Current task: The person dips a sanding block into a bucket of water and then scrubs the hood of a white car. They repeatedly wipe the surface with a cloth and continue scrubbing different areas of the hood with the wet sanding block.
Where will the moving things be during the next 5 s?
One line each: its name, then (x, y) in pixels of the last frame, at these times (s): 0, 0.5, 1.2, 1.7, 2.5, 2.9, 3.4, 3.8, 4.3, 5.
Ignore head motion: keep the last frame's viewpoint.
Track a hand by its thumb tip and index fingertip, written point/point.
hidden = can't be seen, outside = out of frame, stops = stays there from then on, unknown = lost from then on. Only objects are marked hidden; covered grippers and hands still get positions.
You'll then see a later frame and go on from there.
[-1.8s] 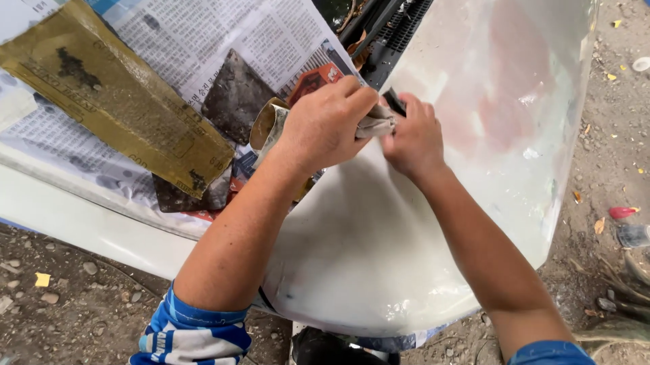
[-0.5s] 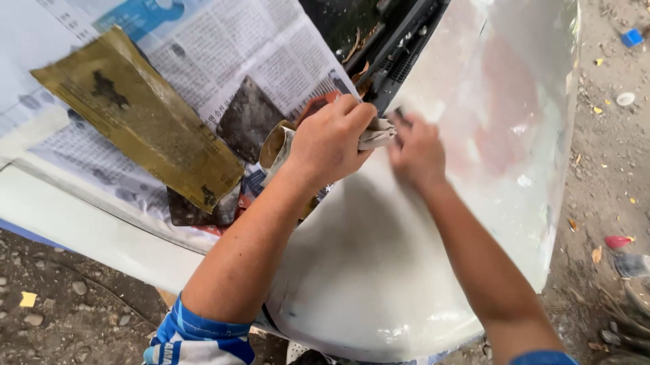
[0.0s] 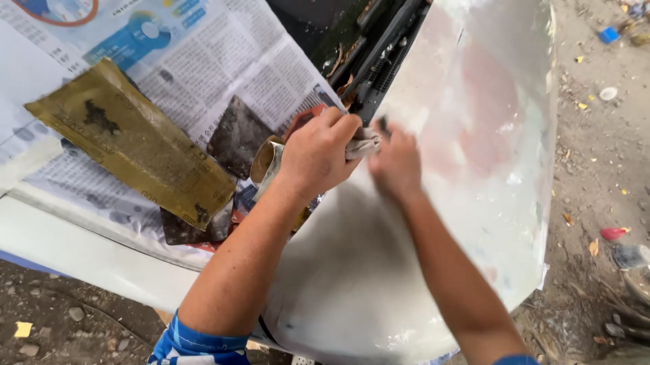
black sanding block wrapped in sandpaper: (382, 128) (363, 178) (359, 184) (391, 128) (368, 159) (366, 190) (358, 176) (366, 168) (347, 226) (368, 205)
right hand: (370, 150)/(376, 127) (363, 178)/(360, 159) (362, 197)/(352, 174) (379, 155)/(375, 134) (364, 171)/(364, 152) (374, 206)/(361, 181) (349, 222)/(334, 201) (357, 209)/(344, 186) (366, 242)/(351, 219) (381, 214)/(373, 184)

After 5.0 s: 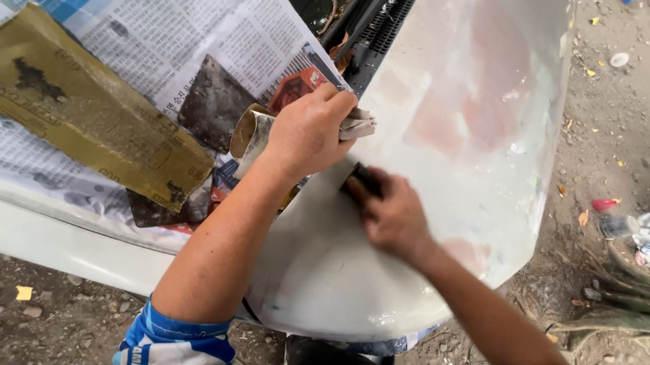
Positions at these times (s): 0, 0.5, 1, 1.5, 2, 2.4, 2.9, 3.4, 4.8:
black sanding block wrapped in sandpaper: (363, 182) (405, 131) (359, 175) (374, 136) (377, 127) (387, 199) (395, 193) (395, 193) (416, 161)
crumpled grey cloth: (356, 125) (353, 123) (353, 120) (351, 116) (347, 112) (346, 111) (344, 112) (341, 105) (492, 210)
left hand: (351, 132)/(347, 108) (353, 128)/(347, 108) (354, 125)/(346, 107) (353, 120)/(341, 103) (349, 117)/(336, 101) (349, 119)/(335, 101) (347, 121)/(335, 100) (344, 117)/(335, 85) (418, 179)/(420, 159)
right hand: (375, 193)/(368, 160) (390, 159)/(389, 134) (366, 191)/(356, 163) (373, 162)/(366, 142) (371, 150)/(371, 127) (389, 221)/(385, 186) (411, 145)/(396, 125) (439, 199)/(446, 154) (478, 209)/(485, 208)

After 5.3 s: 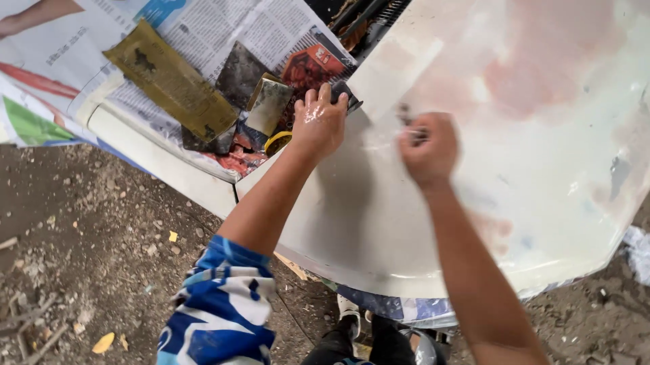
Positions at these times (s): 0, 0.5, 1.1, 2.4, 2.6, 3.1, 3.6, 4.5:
black sanding block wrapped in sandpaper: (341, 98) (321, 111) (331, 91) (330, 109) (335, 78) (335, 111) (327, 108) (336, 108)
crumpled grey cloth: (414, 132) (476, 128) (478, 127) stops
left hand: (336, 121)/(340, 102) (312, 128)/(325, 102) (322, 113)/(326, 88) (320, 120)/(325, 97) (323, 103)/(329, 80) (321, 125)/(340, 104) (316, 126)/(332, 103) (323, 127)/(340, 103)
right hand: (407, 131)/(416, 129) (468, 132)/(478, 129) stops

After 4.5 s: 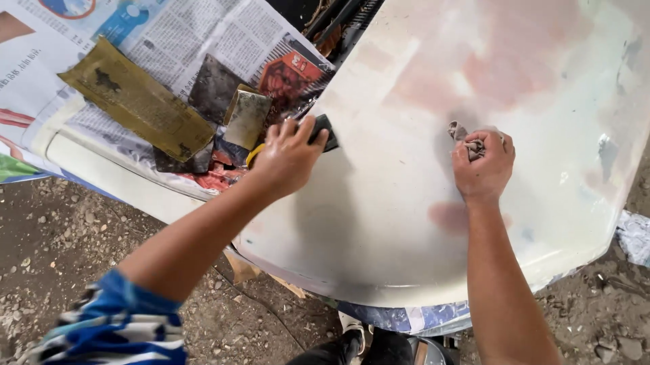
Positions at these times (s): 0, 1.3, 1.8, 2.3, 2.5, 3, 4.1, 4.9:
black sanding block wrapped in sandpaper: (321, 133) (346, 119) (347, 113) (359, 94) (333, 127) (354, 92) (322, 88) (320, 93)
left hand: (310, 154)/(325, 128) (337, 134)/(347, 110) (350, 133)/(354, 119) (345, 124)/(365, 105) (332, 147)/(351, 127) (339, 126)/(361, 107) (315, 124)/(323, 95) (313, 122)/(329, 101)

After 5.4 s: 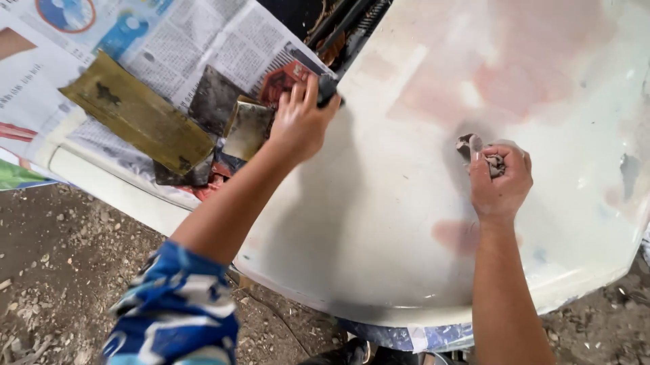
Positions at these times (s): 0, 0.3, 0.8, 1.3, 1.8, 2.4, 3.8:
black sanding block wrapped in sandpaper: (326, 91) (335, 77) (332, 108) (338, 126) (358, 91) (328, 137) (328, 102)
left hand: (314, 125)/(335, 101) (323, 115)/(343, 91) (323, 131)/(343, 106) (338, 146)/(349, 121) (343, 121)/(365, 97) (330, 152)/(340, 124) (317, 132)/(336, 106)

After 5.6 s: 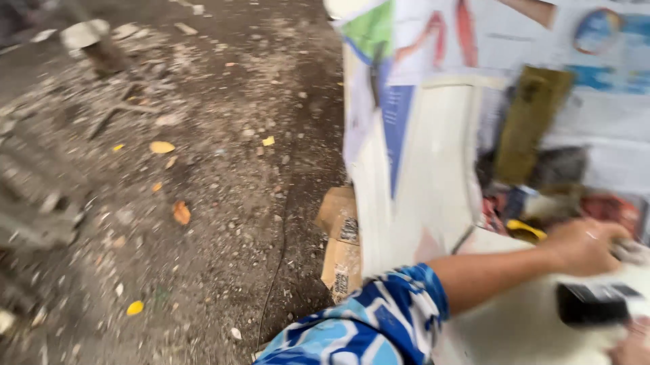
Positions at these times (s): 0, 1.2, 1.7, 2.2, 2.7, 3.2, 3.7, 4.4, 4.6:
black sanding block wrapped in sandpaper: (591, 304) (618, 295) (598, 297) (639, 296) (645, 298) (622, 293) (622, 285) outside outside
crumpled grey cloth: (632, 252) outside outside outside outside outside outside outside outside
left hand: (624, 264)/(629, 249) (641, 271)/outside (641, 268)/outside (648, 261)/outside (649, 266)/outside (648, 261)/outside (642, 261)/outside (641, 264)/outside (645, 266)/outside

